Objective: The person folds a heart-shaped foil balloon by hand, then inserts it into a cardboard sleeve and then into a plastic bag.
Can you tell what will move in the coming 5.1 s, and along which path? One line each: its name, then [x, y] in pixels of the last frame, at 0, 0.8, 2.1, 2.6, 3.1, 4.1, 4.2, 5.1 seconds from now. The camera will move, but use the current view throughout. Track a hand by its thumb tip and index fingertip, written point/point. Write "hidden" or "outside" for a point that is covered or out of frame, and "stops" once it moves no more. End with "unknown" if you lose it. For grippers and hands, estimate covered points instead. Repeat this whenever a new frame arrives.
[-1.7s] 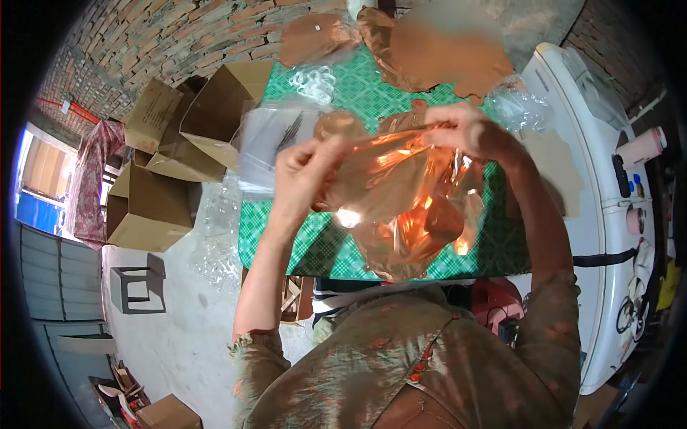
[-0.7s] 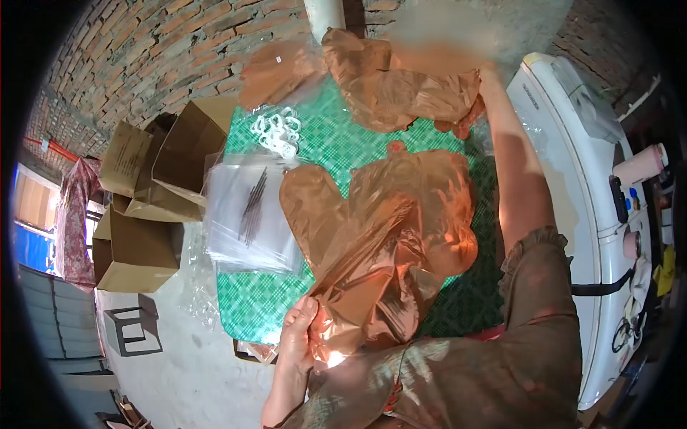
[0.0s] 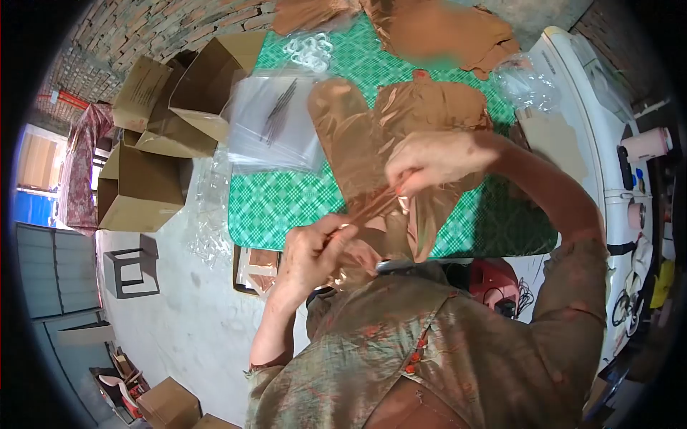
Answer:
copper foil balloon: [381, 231] [411, 174] [409, 184] [409, 183] [412, 175] [410, 170] [411, 171] [418, 166]
left hand: [352, 228]/[349, 222] [374, 257]/[378, 260] [366, 257]/[368, 269] [362, 260]/[364, 242] [363, 260]/[365, 240] [363, 257]/[364, 243] [363, 256]/[364, 243] [371, 249]/[371, 228]
right hand: [407, 198]/[404, 184] [408, 81]/[410, 79] [412, 80]/[415, 79] [410, 83]/[415, 79] [409, 83]/[417, 81] [395, 165]/[390, 133] [390, 181]/[385, 143] [381, 178]/[376, 142]

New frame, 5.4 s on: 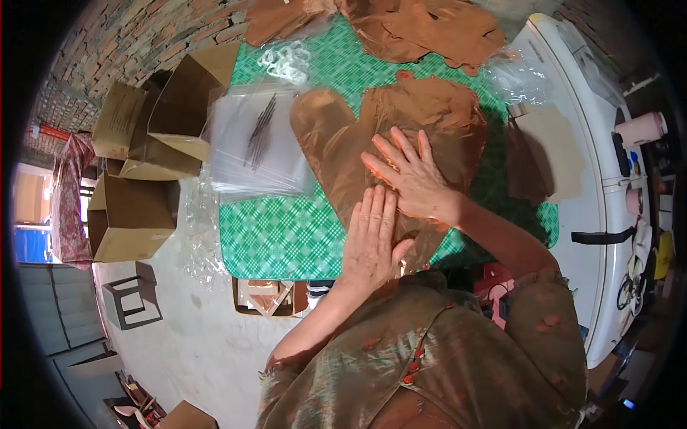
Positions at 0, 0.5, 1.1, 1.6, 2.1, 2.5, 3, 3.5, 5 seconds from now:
copper foil balloon: [416, 172] [411, 173] [403, 186] stops
left hand: [410, 241]/[391, 193] [413, 244]/[391, 196] [412, 247]/[390, 195] [401, 243]/[380, 199] [398, 238]/[379, 202] [398, 236]/[380, 202] [400, 237]/[386, 203] [401, 239]/[387, 207] [365, 218]/[331, 186]
right hand: [386, 191]/[366, 156] [423, 112]/[419, 87] [383, 140]/[361, 138] [375, 140]/[360, 138] [376, 129]/[364, 120] [390, 142]/[386, 122] [383, 144]/[382, 118] [385, 145]/[379, 117] [385, 176]/[379, 139]

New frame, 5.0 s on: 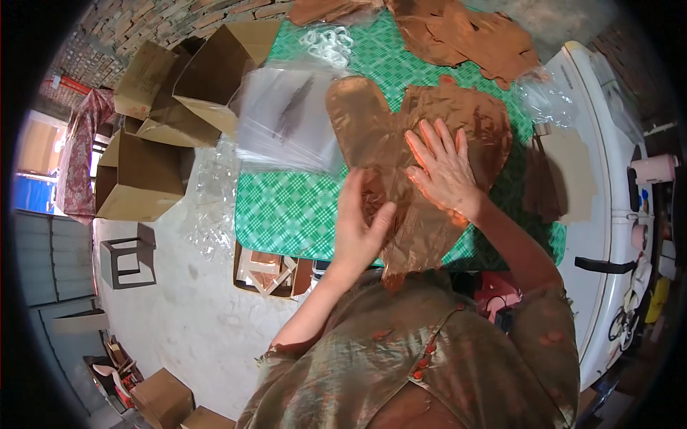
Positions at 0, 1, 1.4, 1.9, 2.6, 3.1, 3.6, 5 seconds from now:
copper foil balloon with side lobe: [378, 156] [405, 143] [422, 144] [425, 151] [426, 147] [426, 160] [424, 158] hidden
left hand: [389, 206]/[360, 169] [411, 120]/[415, 111] [408, 142]/[394, 105] [412, 162]/[406, 128] [414, 165]/[412, 132] [415, 166]/[410, 128] [414, 166]/[404, 128] [425, 212]/[433, 174]
right hand: [411, 170]/[411, 133] [413, 173]/[418, 141] [415, 169]/[418, 134] [411, 166]/[414, 129] [431, 163]/[430, 133] [439, 149]/[425, 135] [419, 134]/[405, 117] [429, 103]/[428, 75]

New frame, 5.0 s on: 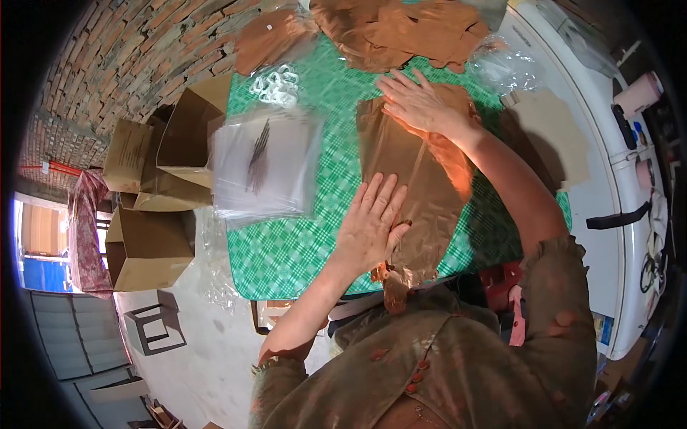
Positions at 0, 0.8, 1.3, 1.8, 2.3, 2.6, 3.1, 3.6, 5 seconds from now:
copper foil balloon: [413, 182] [421, 187] [420, 184] [416, 182] [411, 187] [409, 191] [409, 192] [402, 195] [398, 196]
left hand: [406, 226]/[403, 186] [416, 166]/[397, 124] [423, 176]/[413, 141] [425, 178]/[414, 143] [423, 177]/[413, 146] [417, 180]/[413, 154] [418, 174]/[415, 153] [421, 187]/[418, 150] [391, 148]/[376, 129]
right hand: [385, 113]/[376, 86] [375, 172]/[353, 142] [429, 98]/[426, 70] [439, 86]/[451, 81] [400, 78]/[403, 84] [400, 79]/[399, 88] [460, 175]/[448, 152] [432, 193]/[425, 162] [421, 226]/[413, 188]

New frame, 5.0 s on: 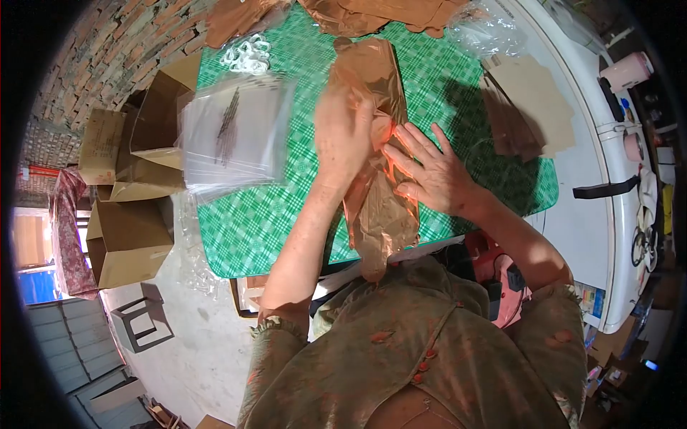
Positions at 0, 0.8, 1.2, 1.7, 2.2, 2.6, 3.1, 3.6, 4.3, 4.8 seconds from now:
left hand: [365, 105]/[348, 87] [407, 137]/[400, 106] [401, 138]/[398, 105] [403, 140]/[399, 107] [403, 142]/[399, 110] [404, 141]/[399, 112] [404, 141]/[400, 103] stops
right hand: [400, 189]/[390, 148] [399, 189]/[394, 151] [412, 232]/[407, 180] [414, 191]/[398, 158] [387, 132]/[393, 93] [376, 97]/[393, 68] [375, 66]/[388, 35] [356, 74]/[343, 53] [451, 158]/[450, 128] [529, 251]/[527, 236]

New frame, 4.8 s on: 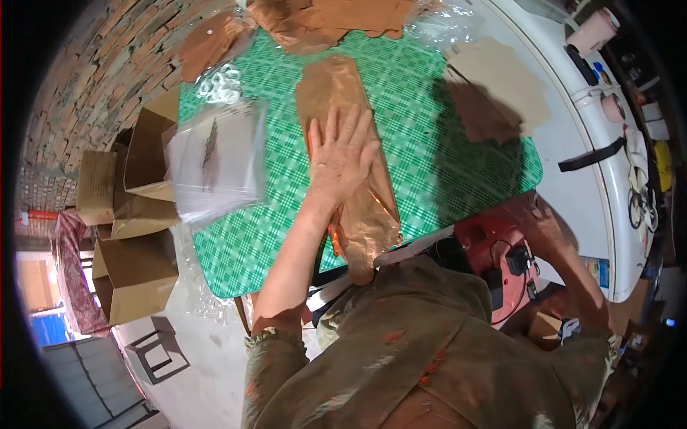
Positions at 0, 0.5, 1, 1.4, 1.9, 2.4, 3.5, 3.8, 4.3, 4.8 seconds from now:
left hand: [375, 143]/[368, 110] [368, 140]/[354, 107] [360, 137]/[355, 112] [359, 165]/[358, 145] [361, 173]/[358, 155] [360, 173]/[356, 157] [360, 173]/[356, 156] [360, 174]/[356, 157] [360, 169]/[357, 150] [311, 230]/[322, 199]
right hand: [521, 233]/[517, 218] [399, 178]/[384, 155] [384, 167]/[370, 143] [386, 168]/[370, 145] [375, 127]/[364, 114] [364, 83]/[359, 77] [406, 224]/[394, 210] [407, 247]/[393, 238] [382, 257]/[373, 248] [382, 251]/[375, 246]

